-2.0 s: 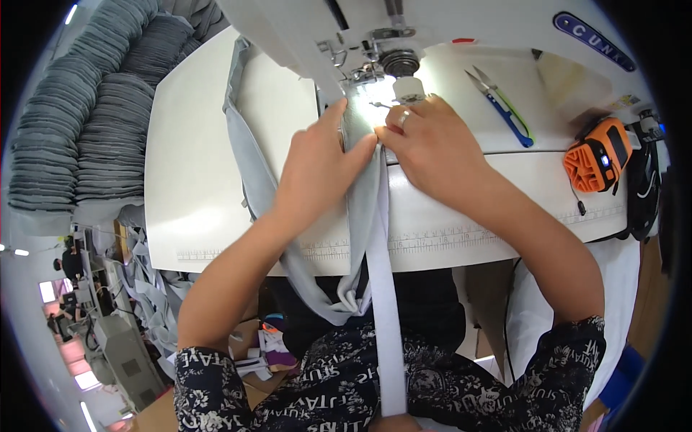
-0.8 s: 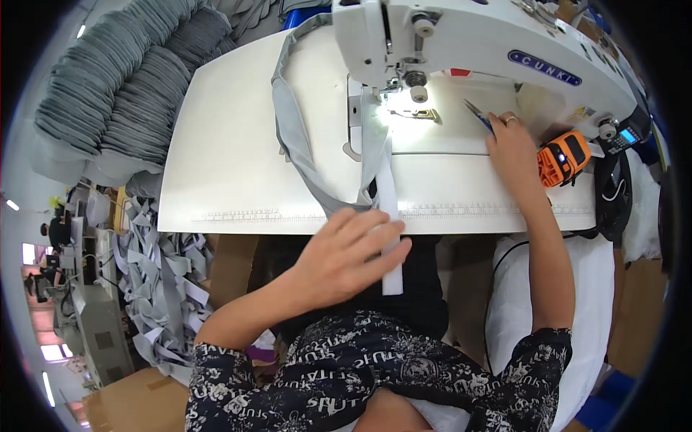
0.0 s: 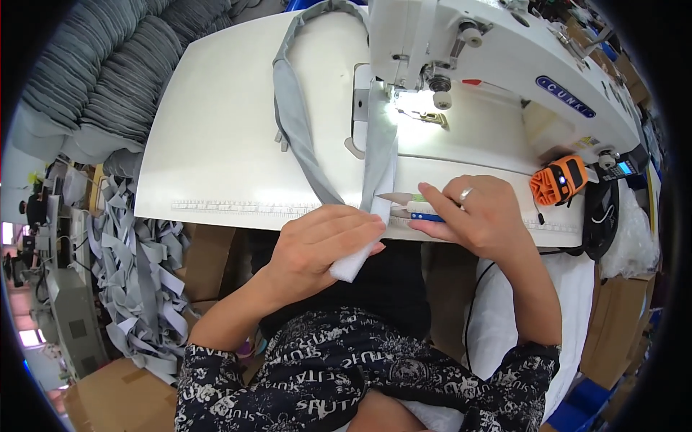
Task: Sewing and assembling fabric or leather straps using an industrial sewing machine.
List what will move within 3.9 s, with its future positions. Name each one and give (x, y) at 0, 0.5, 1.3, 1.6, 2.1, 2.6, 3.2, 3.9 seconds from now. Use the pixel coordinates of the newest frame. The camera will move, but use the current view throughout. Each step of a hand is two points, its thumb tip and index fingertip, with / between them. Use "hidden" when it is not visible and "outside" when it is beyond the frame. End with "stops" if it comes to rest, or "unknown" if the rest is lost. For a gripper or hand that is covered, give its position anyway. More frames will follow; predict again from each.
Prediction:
grey fabric strap loop: (375, 167) (370, 180) (375, 191) (374, 182) (363, 185) (369, 173) (375, 178) (381, 185)
blue and green thread snips: (416, 206) (451, 192) (504, 169) stops
white strip end piece: (359, 251) (289, 235) hidden hidden hidden hidden hidden hidden
left hand: (374, 250)/(382, 226) (283, 239)/(290, 223) (303, 251)/(306, 230) (341, 216)/(341, 197) (329, 246)/(326, 222) (352, 146)/(334, 150) (386, 154)/(377, 164) (389, 165)/(376, 172)
right hand: (424, 224)/(430, 192) (449, 200)/(456, 184) (405, 206)/(394, 192) (393, 209)/(381, 196) (379, 226)/(376, 214) (380, 226)/(382, 221) (401, 162)/(398, 143) (403, 149)/(396, 135)

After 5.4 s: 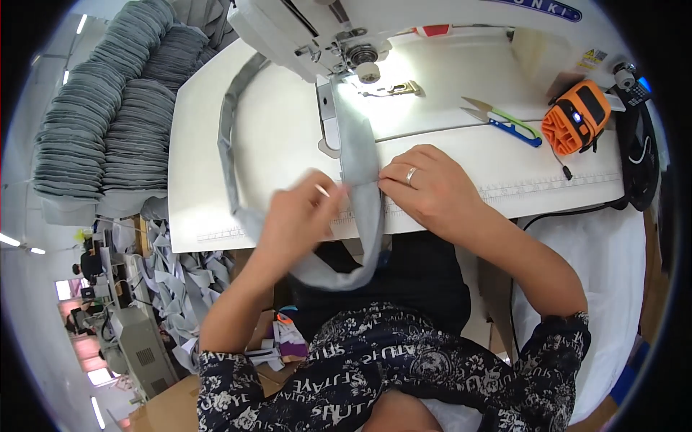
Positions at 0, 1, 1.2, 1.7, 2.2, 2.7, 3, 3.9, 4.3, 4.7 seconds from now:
grey fabric strap loop: (362, 178) (359, 153) (364, 153) (370, 163) (371, 166) (362, 152) (353, 143) (299, 162) (170, 232) (237, 117)
left hand: (356, 200)/(343, 211) (360, 163)/(344, 174) (366, 166)/(345, 173) (374, 169)/(350, 167) (368, 145)/(344, 140) (356, 122)/(338, 115) (346, 94)/(331, 90) (285, 267)/(271, 235) unknown
right hand: (401, 198)/(388, 185) (398, 174)/(380, 168) (399, 160)/(379, 139) (396, 166)/(377, 144) (399, 152)/(381, 135) (392, 132)/(383, 124) (393, 131)/(385, 124) (330, 196)/(291, 168) (224, 89)/(215, 68) (335, 363)/(303, 247)

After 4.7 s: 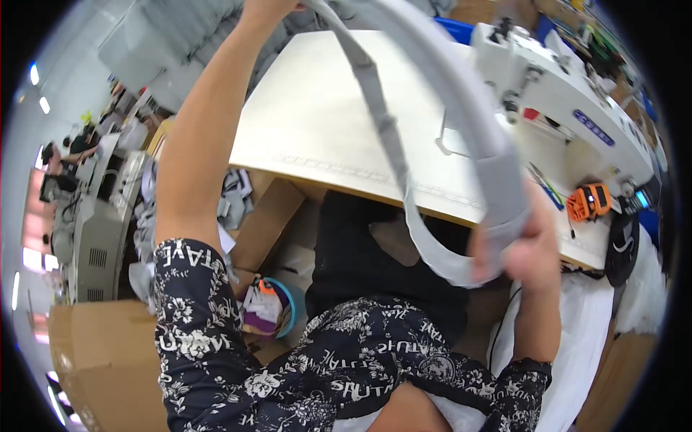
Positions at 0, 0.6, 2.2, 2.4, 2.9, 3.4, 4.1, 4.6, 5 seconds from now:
grey fabric strap loop: (454, 86) (395, 33) outside (352, 61) (434, 212) (433, 200) (440, 178) (447, 159) (446, 152)
left hand: outside outside (239, 32)/(293, 1) (309, 48)/(373, 4) (387, 274)/(427, 263) (443, 169)/(452, 159) (449, 135)/(453, 126) (452, 115)/(449, 115) (453, 112)/(456, 109)
right hand: (501, 250)/(479, 177) (464, 168)/(451, 152) outside (439, 154)/(438, 135) (428, 237)/(410, 244) (425, 244)/(427, 261) (452, 230)/(449, 209) (461, 200)/(459, 181) (462, 186)/(460, 166)

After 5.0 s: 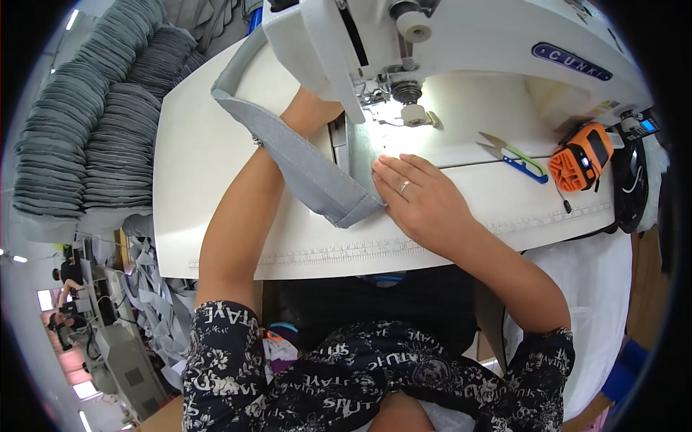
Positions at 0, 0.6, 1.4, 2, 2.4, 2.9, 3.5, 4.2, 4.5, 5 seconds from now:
grey fabric strap loop: (362, 162) (365, 192) (371, 177) (373, 180) (369, 155) (382, 198) (376, 189) (374, 186) (363, 156) (332, 180)
left hand: (353, 98)/(357, 90) (329, 329)/(347, 309) (374, 198)/(355, 152) (376, 199)/(366, 150) (382, 197)/(381, 166) (377, 175)/(376, 151) (375, 157)/(368, 147) (376, 254)/(382, 214) (364, 219)/(370, 175) (324, 227)/(306, 205)
right hand: (395, 202)/(383, 178) (401, 232)/(389, 212) (410, 151)/(394, 139) (404, 152)/(397, 143) (407, 165)/(394, 156) (404, 153)/(390, 146) (407, 151)/(390, 145) (402, 182)/(391, 175) (412, 169)/(389, 155) (415, 171)/(396, 161)

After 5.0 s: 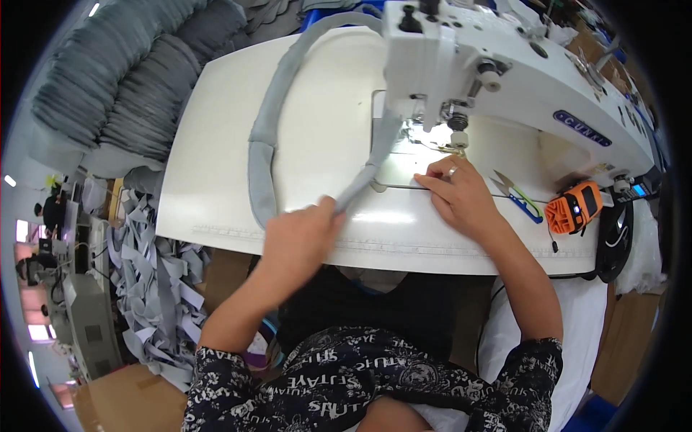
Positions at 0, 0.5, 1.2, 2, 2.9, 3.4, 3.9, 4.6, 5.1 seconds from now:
grey fabric strap loop: (362, 181) (303, 103) (299, 135) hidden hidden hidden hidden hidden hidden
grey strap with lilac lining and zipper: hidden hidden hidden hidden (112, 267) (134, 272) (193, 279) (368, 196) (258, 218)
left hand: (344, 221)/(332, 198) (292, 12)/(315, 2) (280, 234)/(272, 206) (294, 173)/(294, 159) (89, 234)/(98, 239) unknown
right hand: (435, 192)/(420, 179) (311, 185)/(305, 156) (455, 252)/(450, 240) (477, 239)/(474, 229) (390, 220)/(379, 203) (279, 227)/(250, 195) (203, 140)/(211, 96) (462, 202)/(384, 119) (353, 222)/(357, 141)

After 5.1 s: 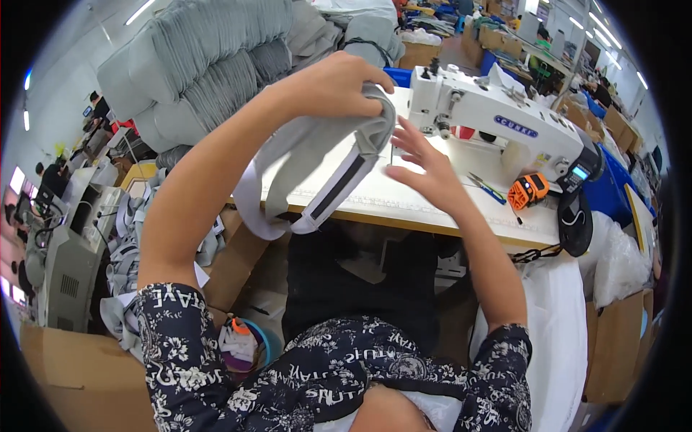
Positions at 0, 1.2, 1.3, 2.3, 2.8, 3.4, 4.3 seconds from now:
grey strap with lilac lining and zipper: (335, 151) (377, 172) (374, 177) (375, 227) (380, 240) (386, 238) (393, 209)
left hand: (364, 103)/(376, 88) (362, 88)/(370, 81) (365, 88)/(371, 79) (393, 200)/(397, 203) (397, 211)/(385, 213) (398, 203)/(396, 204) (406, 183)/(386, 182)
right hand: (388, 166)/(392, 129) (379, 196)/(379, 200) (374, 201)/(378, 220) (379, 276)/(383, 289) (407, 271)/(404, 261) (410, 257)/(402, 242) (409, 222)/(404, 205)

